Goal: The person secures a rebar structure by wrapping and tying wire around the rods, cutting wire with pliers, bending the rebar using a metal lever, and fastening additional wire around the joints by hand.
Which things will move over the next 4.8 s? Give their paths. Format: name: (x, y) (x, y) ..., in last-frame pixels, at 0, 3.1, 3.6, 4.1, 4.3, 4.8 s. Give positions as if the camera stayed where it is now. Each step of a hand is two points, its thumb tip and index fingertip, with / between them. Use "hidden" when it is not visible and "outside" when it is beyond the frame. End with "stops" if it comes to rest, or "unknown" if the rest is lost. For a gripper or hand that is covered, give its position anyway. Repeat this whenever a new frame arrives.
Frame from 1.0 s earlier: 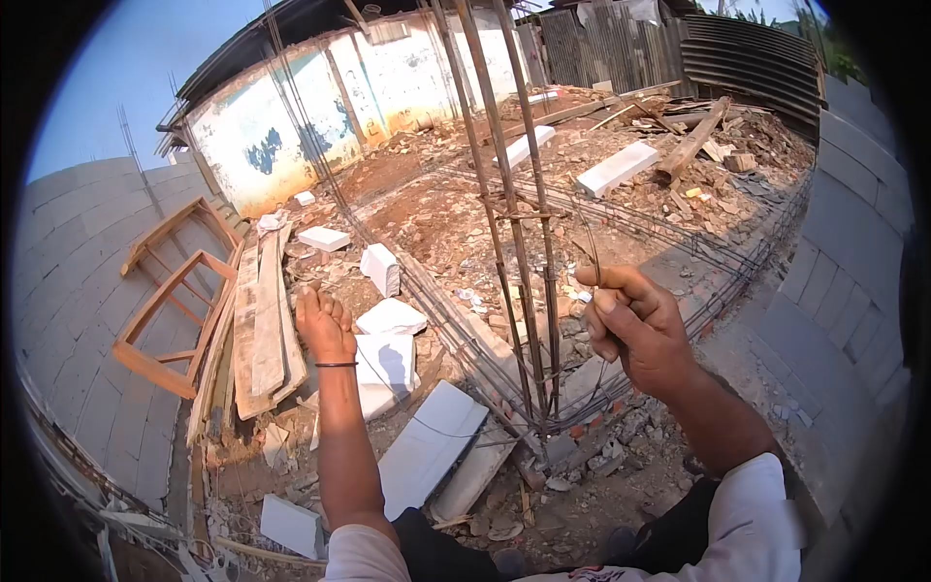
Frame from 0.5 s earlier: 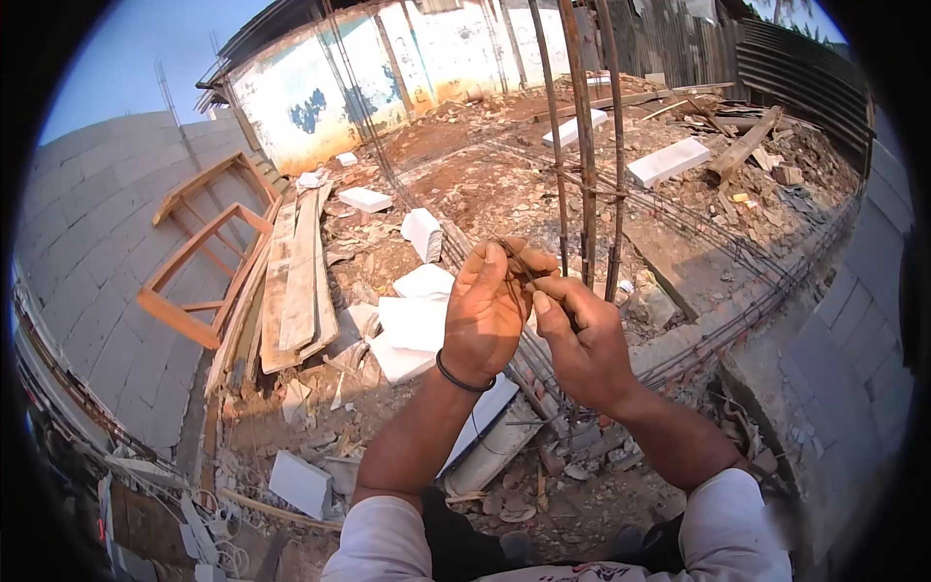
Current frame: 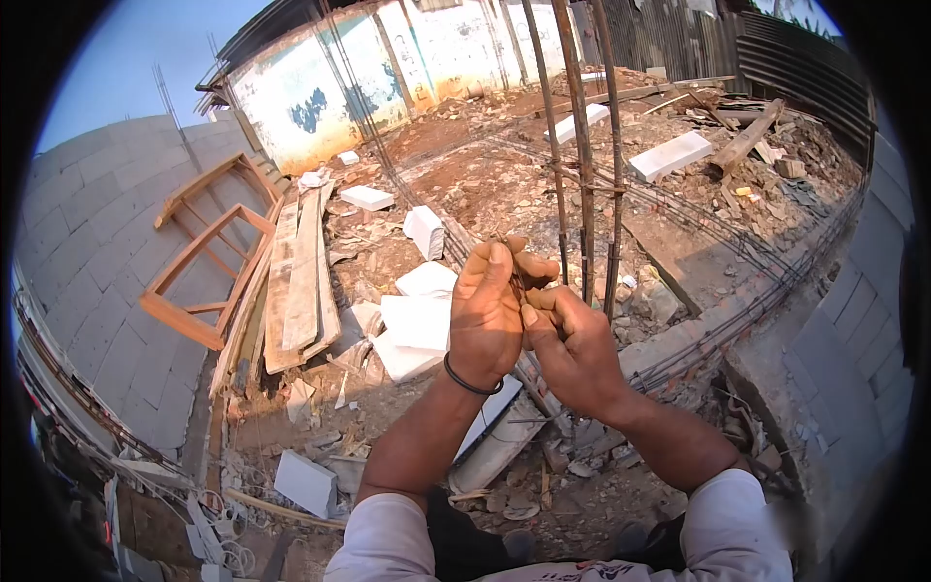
thin tie wire: (519, 288) hidden (546, 366) (548, 341) (539, 333) (558, 411)

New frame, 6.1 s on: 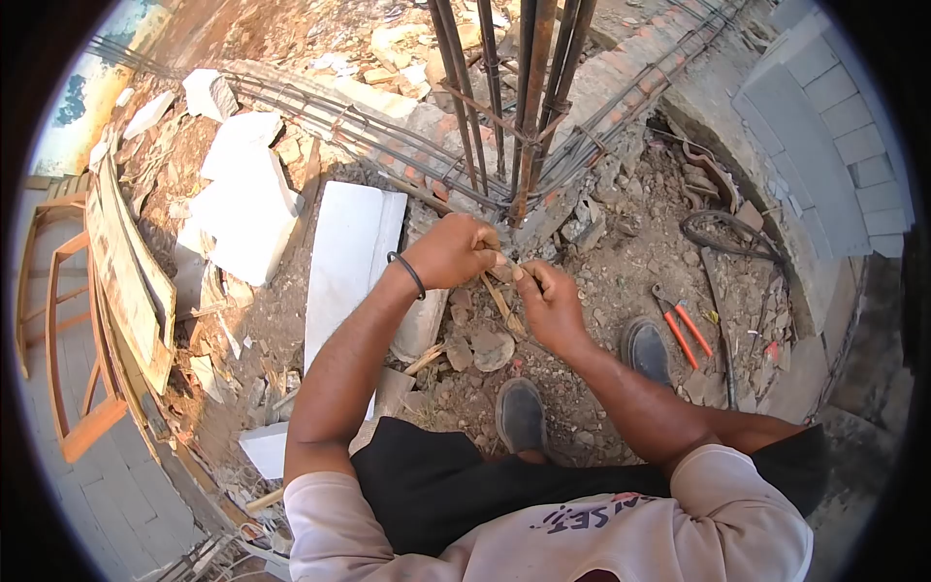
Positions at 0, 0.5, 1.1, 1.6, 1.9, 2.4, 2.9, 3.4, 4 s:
thin tie wire: (509, 263) (509, 234) (504, 221) stops
left hand: (502, 262)/(487, 263) (487, 227)/(487, 195) (497, 220)/(481, 209) (510, 218)/(506, 207) (504, 209)/(498, 198) (501, 200)/(497, 198) (504, 211)/(500, 203) (501, 200)/(497, 220) (488, 200)/(487, 202)
right hand: (516, 273)/(517, 282) (523, 258)/(520, 267) (503, 233)/(500, 245) (511, 230)/(506, 238) (511, 234)/(507, 247) (508, 226)/(509, 249) (506, 226)/(501, 242) (507, 230)/(503, 240) (518, 243)/(516, 253)

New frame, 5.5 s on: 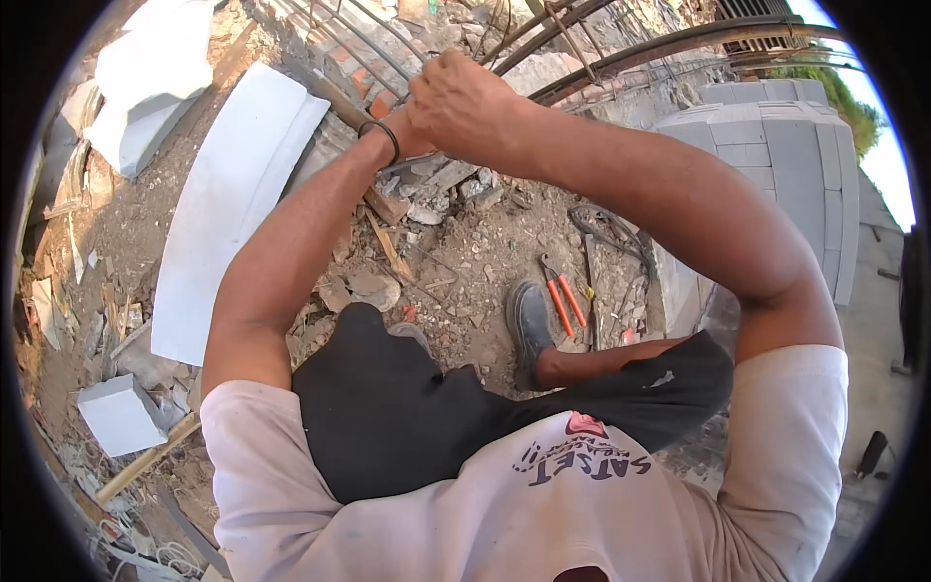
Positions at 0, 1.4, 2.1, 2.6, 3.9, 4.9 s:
thin tie wire: hidden (471, 124) (471, 120) (468, 114) (514, 41) (483, 77)
orange-handled pliers: (560, 295) (577, 208) (489, 94) (476, 97) (475, 90) (544, 213)
left hand: (463, 135)/(461, 121) (464, 137)/(467, 131) (462, 136)/(470, 130) (458, 136)/(461, 127) (466, 93)/(466, 84) (465, 107)/(462, 111)
right hand: (450, 129)/(451, 118) (638, 246)/(623, 225) (534, 110)/(544, 94) (514, 114)/(532, 98) (540, 76)/(526, 81) (607, 229)/(599, 219)

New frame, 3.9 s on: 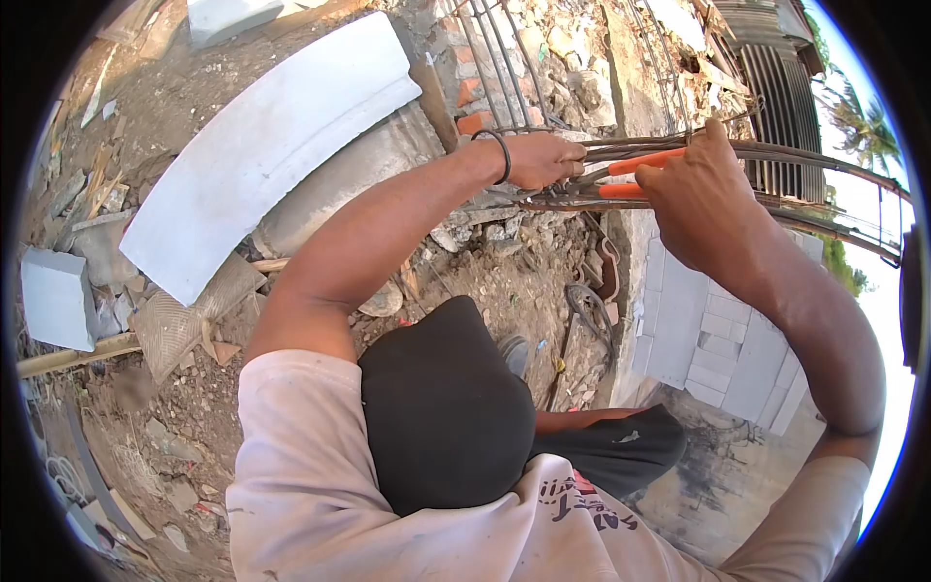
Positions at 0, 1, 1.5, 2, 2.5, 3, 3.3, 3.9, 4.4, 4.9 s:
thin tie wire: (640, 143) (596, 155) (670, 252) (598, 165) (549, 155) (546, 155) (546, 154) (556, 159) (668, 229) (598, 223)
orange-handled pliers: (623, 178) (612, 295) (518, 333) (530, 336) stops
left hand: (584, 164)/(576, 151) (572, 173)/(561, 172) (570, 186)/(566, 179) (568, 177)/(563, 175) (564, 180)/(563, 169) (560, 178)/(556, 173) (557, 173)/(557, 172) (560, 185)/(559, 184) (546, 197)/(560, 180) (550, 192)/(561, 180)
right hand: (680, 200)/(662, 194) (657, 326)/(654, 316) (528, 360)/(531, 350) (574, 223)/(571, 202) (571, 176)/(562, 167) (562, 178)/(557, 163) (562, 176)/(560, 166) (585, 170)/(575, 163) (591, 205)/(590, 203) (578, 246)/(578, 243)

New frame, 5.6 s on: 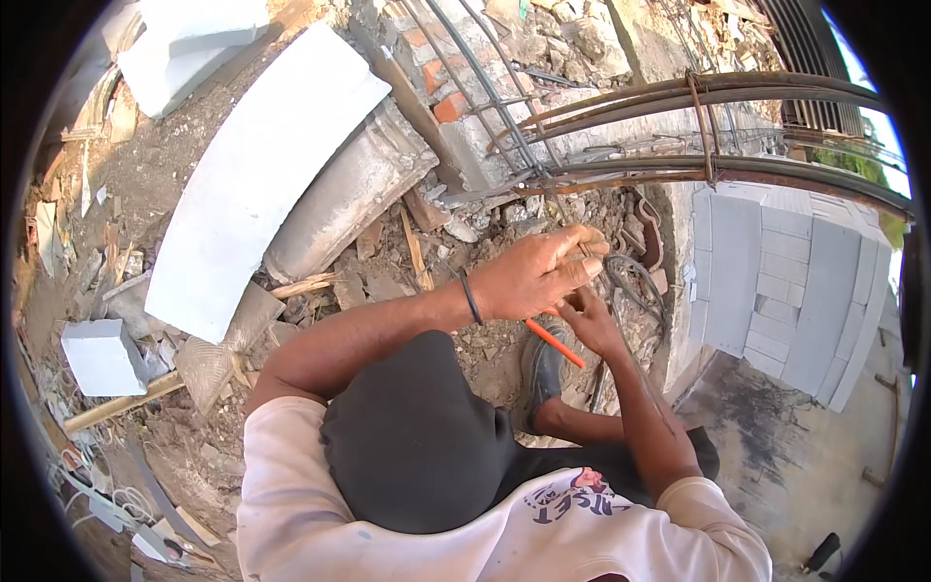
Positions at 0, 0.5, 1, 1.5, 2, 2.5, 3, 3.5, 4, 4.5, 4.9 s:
thin tie wire: (611, 306) (583, 334) (551, 283) (564, 325) (617, 307) (626, 303) (619, 296) (615, 295) (622, 300) (631, 308) (619, 297)
orange-handled pliers: (550, 333) (554, 326) (558, 320) (555, 358) (594, 369) (651, 321) (494, 183) (490, 161) (483, 162) (487, 191) (515, 171)
left hand: (596, 269)/(601, 240) (584, 249)/(592, 248) (547, 254)/(544, 237) (573, 257)/(571, 267) (604, 231)/(600, 244) (605, 237)/(600, 252) (604, 233)/(604, 249) (606, 234)/(603, 249) (608, 233)/(604, 249) (604, 229)/(599, 247) (550, 236)/(546, 227)
right hand: (569, 299)/(567, 284) (530, 317)/(533, 295) (566, 320)/(574, 315) (558, 370)/(561, 361) (594, 383)/(596, 377) (755, 363)/(743, 326) (621, 204)/(629, 173) (611, 178)/(624, 155) (612, 178)/(621, 168) (606, 185)/(611, 172) (597, 163)/(610, 148)

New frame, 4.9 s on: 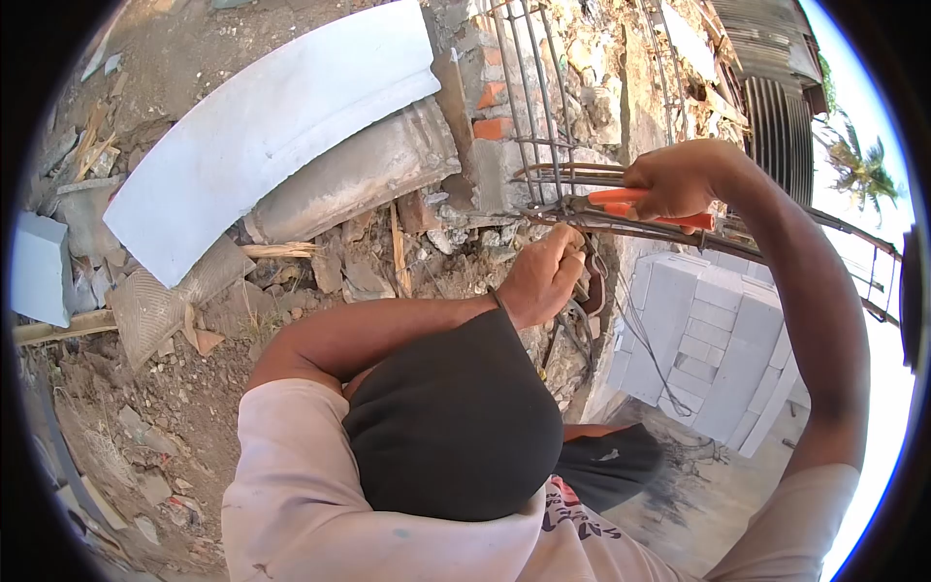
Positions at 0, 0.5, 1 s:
thin tie wire: (628, 313) (559, 194) (627, 143)
orange-handled pliers: (623, 205) (649, 218) (650, 190)
left hand: (586, 258)/(580, 251) (599, 229)/(606, 173) (642, 216)/(642, 206)
right hand: (643, 216)/(647, 208) (657, 229)/(657, 217) (642, 169)/(650, 191)

